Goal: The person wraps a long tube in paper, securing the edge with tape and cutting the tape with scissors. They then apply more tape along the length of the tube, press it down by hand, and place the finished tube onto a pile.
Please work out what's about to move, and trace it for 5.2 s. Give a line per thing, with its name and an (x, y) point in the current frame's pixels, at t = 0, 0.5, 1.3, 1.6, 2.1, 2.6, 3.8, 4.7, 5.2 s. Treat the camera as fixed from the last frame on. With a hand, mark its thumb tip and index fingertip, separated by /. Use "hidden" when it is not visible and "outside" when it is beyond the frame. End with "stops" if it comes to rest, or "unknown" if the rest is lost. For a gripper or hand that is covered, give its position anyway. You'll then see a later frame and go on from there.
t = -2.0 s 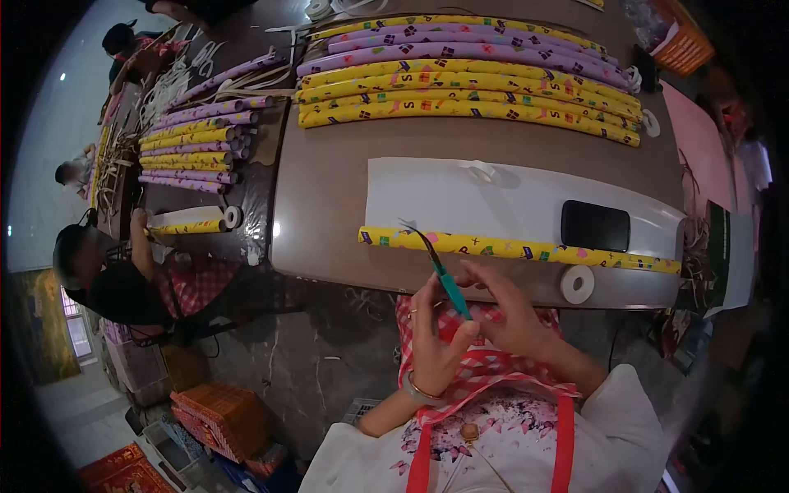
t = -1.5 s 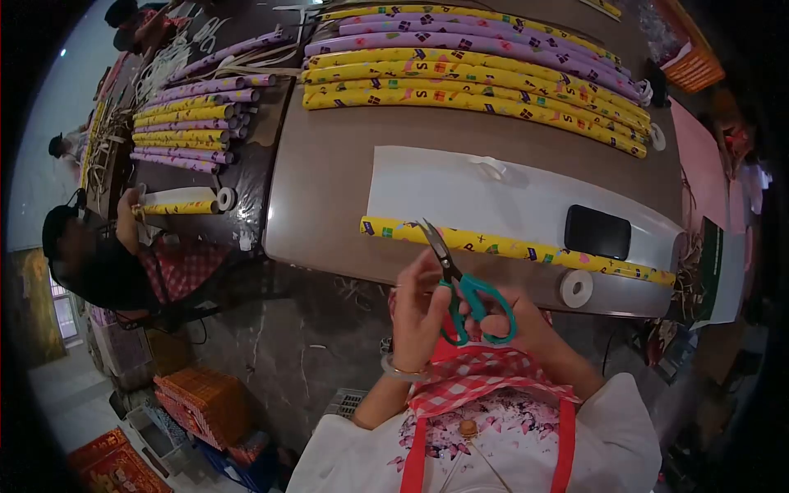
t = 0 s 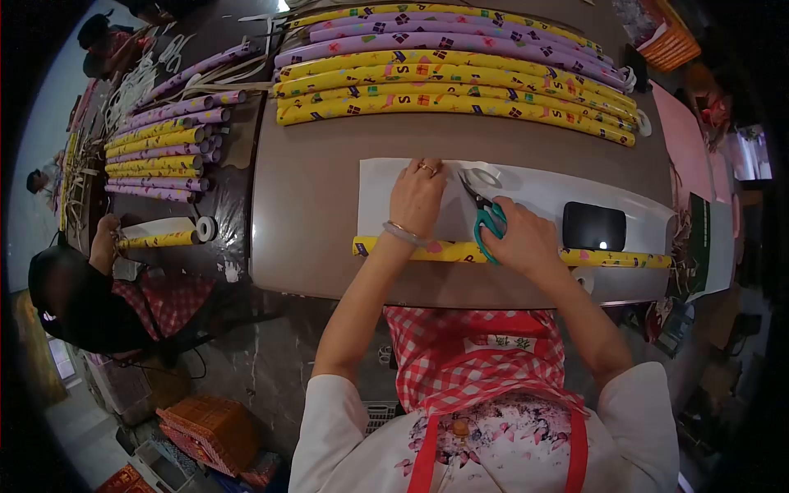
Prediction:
teal-handled scissors: (485, 214) (478, 205) (481, 207) (484, 205) (421, 193) (275, 209) (295, 200) stops
left hand: (439, 184)/(444, 168) (439, 188)/(444, 168) (439, 189)/(448, 167) (440, 188)/(448, 168) (441, 193)/(447, 169) (444, 196)/(449, 165) (441, 196)/(449, 167) (467, 171)/(464, 169) (426, 249)/(418, 242)
right hand: (486, 229)/(500, 202) (479, 220)/(495, 196) (480, 215)/(491, 193) (482, 214)/(493, 199) (430, 212)/(424, 163) (309, 197)/(308, 188) (395, 350)/(385, 345) (508, 291)/(494, 289) (489, 306)/(483, 302)

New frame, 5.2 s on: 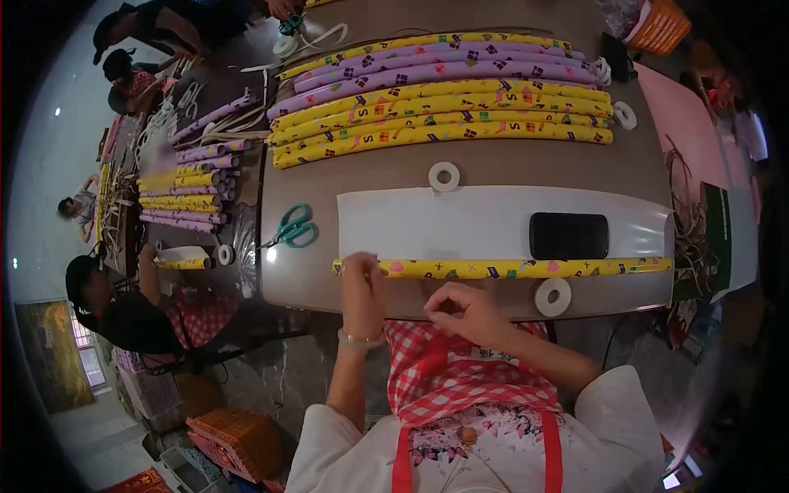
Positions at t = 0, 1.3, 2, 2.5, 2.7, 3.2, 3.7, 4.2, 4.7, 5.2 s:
white tape roll: (444, 176) (444, 176) (463, 168) (470, 253) (461, 270) (501, 296) (465, 309) (464, 328) (466, 319) (438, 324)
left hand: (380, 268)/(373, 262) (368, 373)/(360, 374) (337, 364)/(333, 364) (429, 284)/(442, 284) (434, 297)/(446, 296) (353, 351)/(367, 349) (400, 381)/(397, 376) (393, 344)/(408, 335) (310, 324)/(325, 326) (276, 295)/(287, 304)
right hand: (434, 316)/(430, 313) (400, 305)/(410, 302) (463, 166)/(461, 160) (477, 252)/(470, 227) (473, 265)/(466, 242) (506, 297)/(503, 279) (476, 328)/(485, 306) (476, 345)/(484, 338) (476, 337)/(486, 325) (451, 339)/(454, 328)

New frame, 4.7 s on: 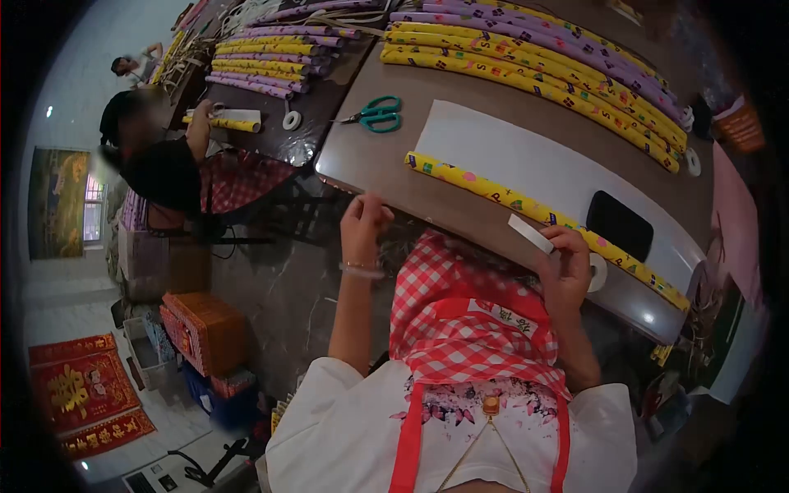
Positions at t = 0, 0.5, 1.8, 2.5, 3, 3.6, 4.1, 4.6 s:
white tape roll: (531, 234) (493, 232) (504, 232) (580, 186) (563, 135) (553, 131) stops
left hand: (369, 191)/(381, 201) (329, 171)/(335, 184) (470, 225)/(474, 215) (513, 170)/(506, 166) (505, 146)/(504, 124) (509, 149)/(508, 123) (511, 155)/(512, 126) (511, 155)/(515, 124)
right hand: (534, 255)/(551, 242) (509, 251)/(519, 237) (518, 252)/(528, 236) (553, 197)/(550, 189) (551, 140)/(548, 149) (543, 136)/(542, 146) stops

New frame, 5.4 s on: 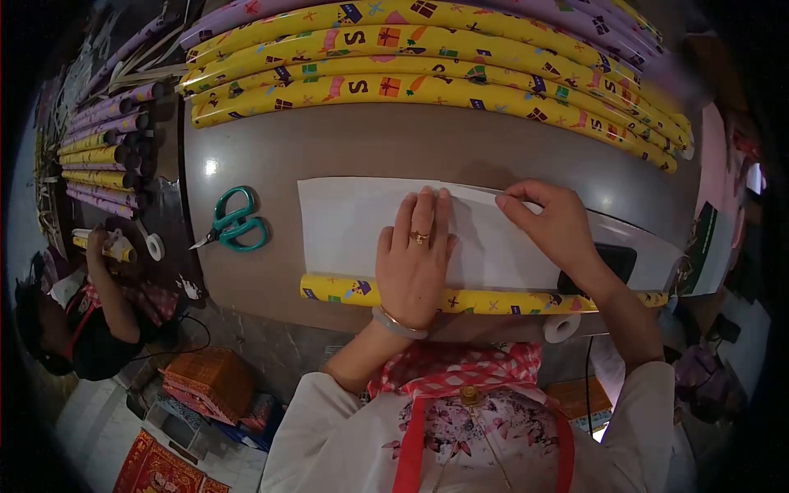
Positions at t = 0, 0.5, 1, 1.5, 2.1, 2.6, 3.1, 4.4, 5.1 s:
white tape roll: (531, 208) (530, 204) (528, 200) (524, 199) (521, 198) (519, 198) (516, 198) (508, 210) (535, 219)
right hand: (501, 201)/(504, 200) (503, 198)/(508, 198) (499, 197)/(510, 196) (500, 196)/(510, 195) (502, 197)/(510, 196) (501, 199)/(510, 196) (503, 198)/(510, 196) (508, 219)/(520, 210) (524, 225)/(537, 203)

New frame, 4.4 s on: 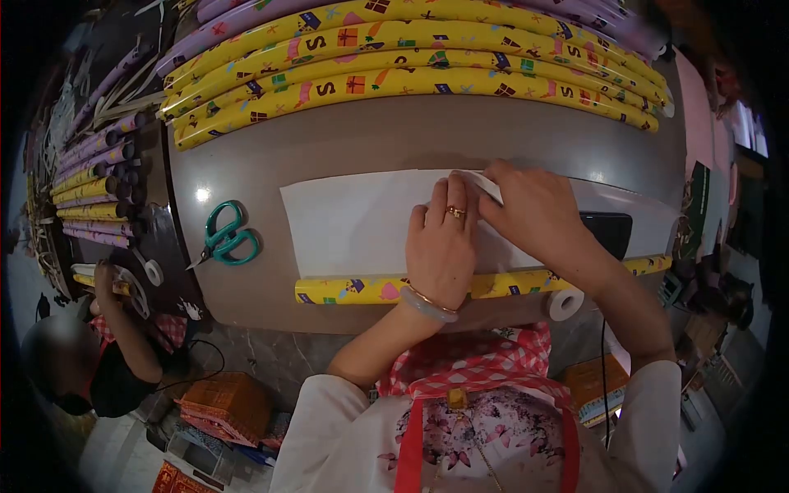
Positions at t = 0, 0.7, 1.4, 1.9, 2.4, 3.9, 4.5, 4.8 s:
white tape roll: (489, 189) (518, 194) (525, 192) (527, 196) (530, 193) (543, 191) stops
left hand: (466, 218)/(463, 180) (464, 217)/(464, 179) (466, 217)/(465, 180) (466, 216)/(465, 178) (470, 216)/(471, 176) (486, 220)/(493, 173) (495, 221)/(499, 167) (500, 217)/(513, 166)
right hand: (490, 198)/(502, 187) (508, 201)/(518, 177) (519, 204)/(521, 178) (525, 208)/(527, 177) (528, 205)/(527, 176) (543, 203)/(547, 179) stops

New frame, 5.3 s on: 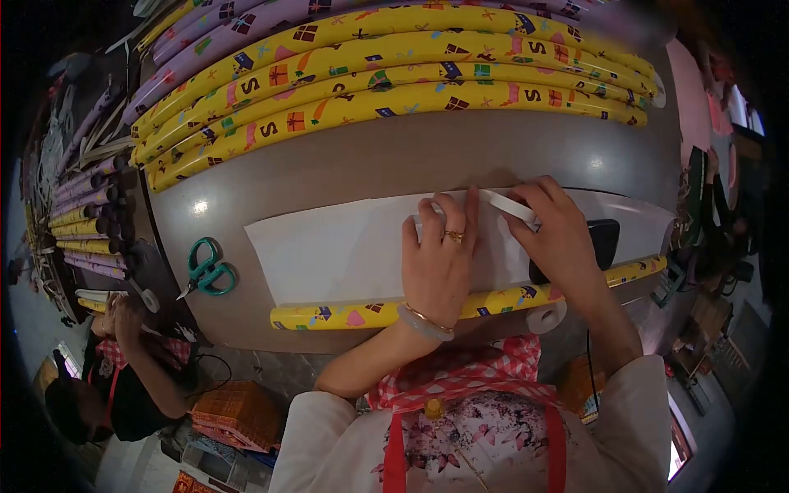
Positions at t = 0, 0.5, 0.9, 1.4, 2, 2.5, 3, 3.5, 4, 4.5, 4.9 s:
white tape roll: (514, 208) (517, 208) (521, 207) (526, 209) (526, 208) (537, 209) (537, 209) (540, 207) (549, 204) stops
left hand: (465, 238)/(470, 188) (465, 235)/(476, 186) (467, 238)/(477, 187) (482, 239)/(484, 188) (487, 240)/(490, 186) (486, 238)/(495, 188) (497, 235)/(501, 187) (505, 239)/(504, 191) (508, 238)/(514, 187) stops
right hand: (512, 221)/(516, 195) (520, 223)/(521, 197) (522, 224)/(523, 197) (532, 227)/(532, 201) (530, 222)/(526, 191) (541, 225)/(535, 193) (545, 225)/(544, 194) (545, 224)/(547, 193) (557, 224)/(558, 198) (564, 223)/(566, 197) (570, 218)/(571, 203)

